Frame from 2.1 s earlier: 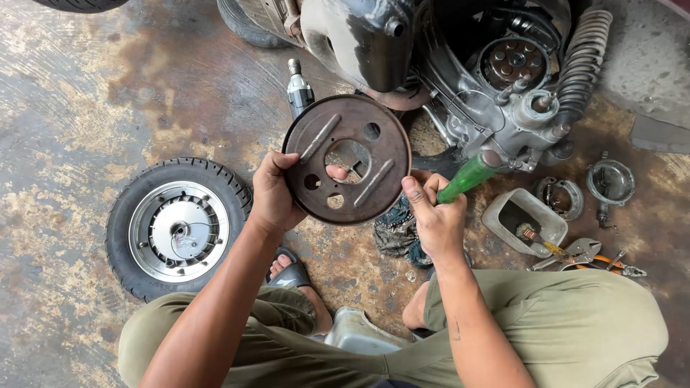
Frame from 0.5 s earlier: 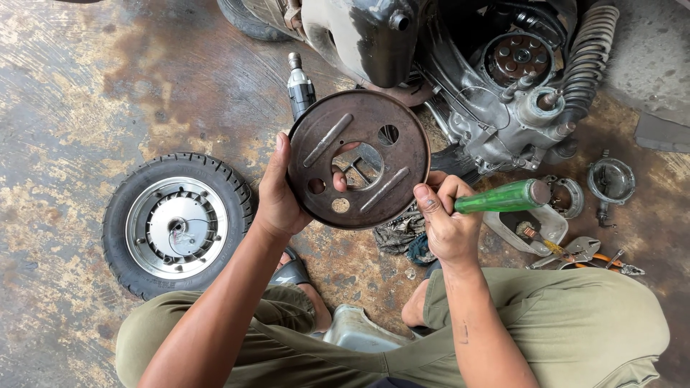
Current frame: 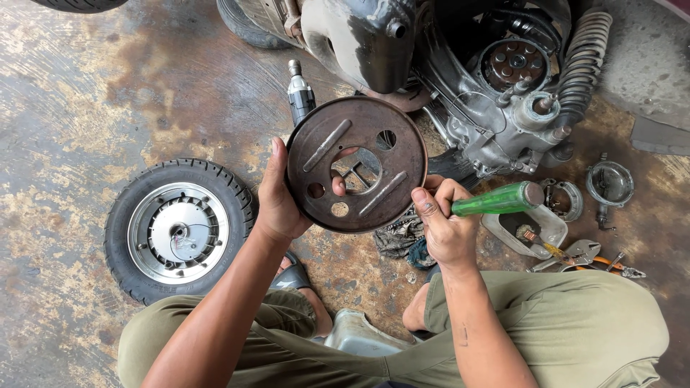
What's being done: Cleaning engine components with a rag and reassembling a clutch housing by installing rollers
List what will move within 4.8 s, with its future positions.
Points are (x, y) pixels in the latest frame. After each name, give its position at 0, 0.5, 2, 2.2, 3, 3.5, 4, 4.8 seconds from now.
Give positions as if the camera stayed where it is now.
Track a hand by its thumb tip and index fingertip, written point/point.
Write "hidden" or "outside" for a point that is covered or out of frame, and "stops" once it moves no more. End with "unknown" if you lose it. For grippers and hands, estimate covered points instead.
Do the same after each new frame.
round rusty brake backing plate: (356, 165) (361, 163) (284, 172) (289, 173) (304, 173) stops
long green-handled screwdriver: (472, 206) (473, 201) (452, 238) (449, 244) (446, 264) (468, 250) (475, 248) (447, 291)
left hand: (264, 129)/(347, 133) (254, 141)/(338, 132) (230, 190)/(279, 179) (229, 188)/(277, 179) (241, 184)/(295, 176) (231, 187)/(294, 181) (230, 186)/(291, 184) (232, 189)/(299, 187)
right hand: (419, 189)/(449, 221) (419, 181)/(448, 218) (386, 226)/(367, 220) (382, 226)/(368, 221) (372, 229)/(369, 225) (401, 204)/(391, 194) (402, 201)/(392, 200) (379, 225)/(372, 228)

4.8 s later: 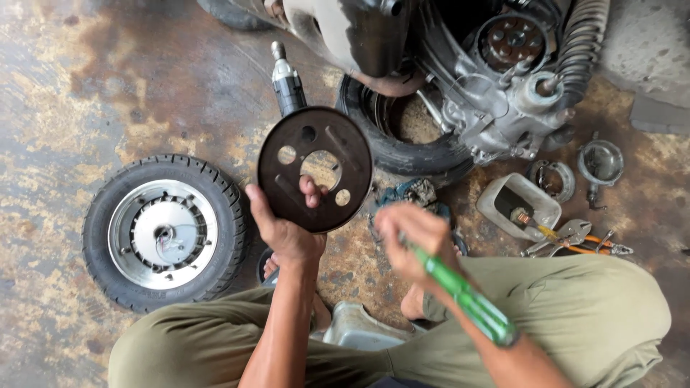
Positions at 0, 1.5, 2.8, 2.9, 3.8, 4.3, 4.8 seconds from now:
round rusty brake backing plate: (315, 169) (245, 147) (246, 152) (249, 157) (256, 152) stops
long green-handled screwdriver: (447, 278) (377, 179) (300, 169) stops
dirty blue-grey rag: (410, 199) (410, 199) (395, 206) (398, 202) (444, 220) (453, 194) (443, 51)
left hand: (228, 189)/(299, 183) (198, 163)/(218, 146) (239, 157)/(243, 175) (245, 163)/(247, 176) (398, 181)/(391, 198) (420, 155)/(416, 172) (436, 79)/(424, 75)
right hand: (383, 218)/(376, 222) (365, 191)/(365, 195) (407, 228)/(413, 225) (415, 211)/(414, 213) (444, 178)/(438, 175) (432, 184)/(431, 171) (450, 162)/(457, 143)

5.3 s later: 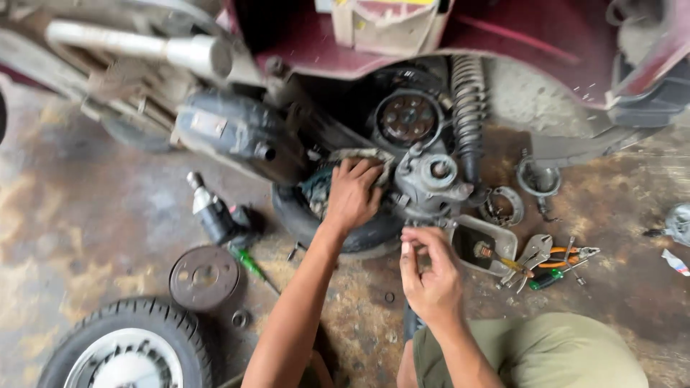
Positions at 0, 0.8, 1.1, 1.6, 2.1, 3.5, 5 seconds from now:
dirty blue-grey rag: (329, 181) (325, 193) (327, 187) (322, 188) (292, 230) (320, 198) (315, 204)
thin steel control cables: (410, 223) (428, 208) (433, 201) (439, 200) (418, 246) (401, 244) (396, 231)
left hand: (377, 188)/(383, 168) (377, 193)/(384, 172) (389, 176)/(392, 157) (375, 191)/(385, 172) (327, 239)/(331, 228) (370, 188)/(362, 176) (359, 182)/(359, 175)
right hand: (407, 249)/(406, 231) (431, 220)/(431, 214) (437, 219)/(437, 214) (439, 216)/(439, 210) (442, 245)/(438, 233) (415, 275)/(418, 275) (408, 246)/(404, 239)

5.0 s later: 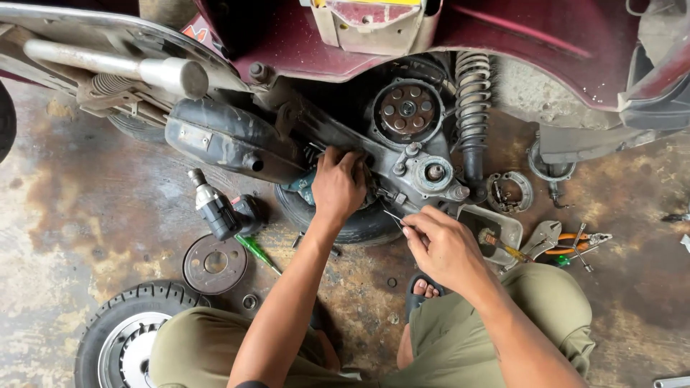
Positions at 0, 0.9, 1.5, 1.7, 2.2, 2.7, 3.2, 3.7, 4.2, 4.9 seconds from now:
dirty blue-grey rag: (315, 188) (313, 186) (335, 224) (335, 231) (344, 249) (347, 198) (342, 205) (348, 198) (346, 198) (321, 233)
thin steel control cables: (394, 217) (393, 215) (396, 236) (381, 246) (381, 222) (378, 229) (386, 235) (389, 231) (383, 230) (347, 240)
left hand: (360, 165)/(359, 157) (362, 172)/(361, 156) (318, 224)/(316, 214) (308, 227)/(309, 217) (327, 234)/(334, 221) (328, 193)/(333, 189) (355, 184)/(346, 174) (370, 183)/(360, 177) (374, 178)/(364, 179) (298, 213)/(299, 216)
right hand: (406, 233)/(402, 225) (408, 235)/(403, 230) (414, 255)/(417, 253) (396, 270)/(396, 268) (390, 247)/(386, 237) (386, 256)/(381, 256) (395, 260)/(384, 259) (400, 256)/(387, 253) (401, 254)/(389, 249) (351, 267)/(346, 257)

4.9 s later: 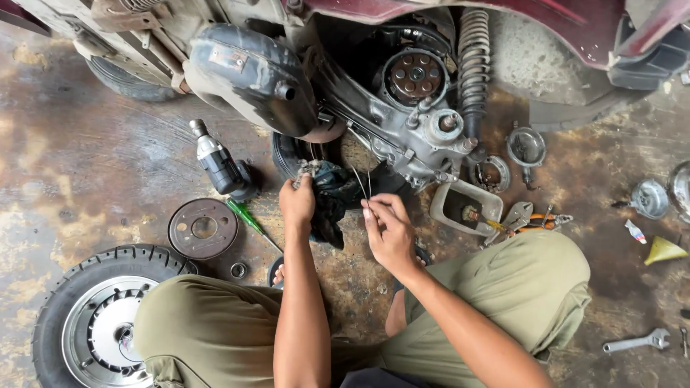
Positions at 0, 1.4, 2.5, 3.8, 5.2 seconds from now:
dirty blue-grey rag: (327, 198) (376, 225) (380, 192) (422, 207) (411, 206)
left hand: (308, 175)/(305, 182) (365, 197)/(361, 199) (383, 188)/(351, 196) (415, 195)/(415, 197) (401, 182)/(395, 181)
right hand: (366, 212)/(361, 202) (386, 220)/(387, 216) (419, 192)/(426, 187) (439, 201)/(436, 196) (426, 177)/(425, 180)

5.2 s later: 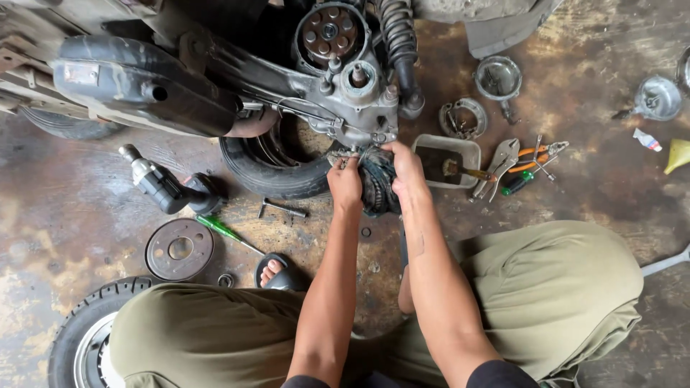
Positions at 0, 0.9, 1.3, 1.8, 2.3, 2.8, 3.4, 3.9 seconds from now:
dirty blue-grey rag: (373, 178) (375, 186) (376, 184) (358, 195) (369, 193) (369, 189) (376, 174) (375, 175)
left hand: (353, 155)/(350, 155) (360, 165)/(357, 166) (359, 159)/(349, 159) (351, 188)/(353, 189) (359, 177)/(359, 179) (359, 172)/(361, 172) (362, 167)/(361, 162) (365, 170)/(363, 166)
right hand: (380, 144)/(385, 147) (383, 154)/(386, 158) (385, 149)/(388, 154) (365, 190)/(369, 194) (383, 173)/(383, 170) (380, 174)/(381, 174) (391, 162)/(398, 161) (393, 172)/(392, 173)

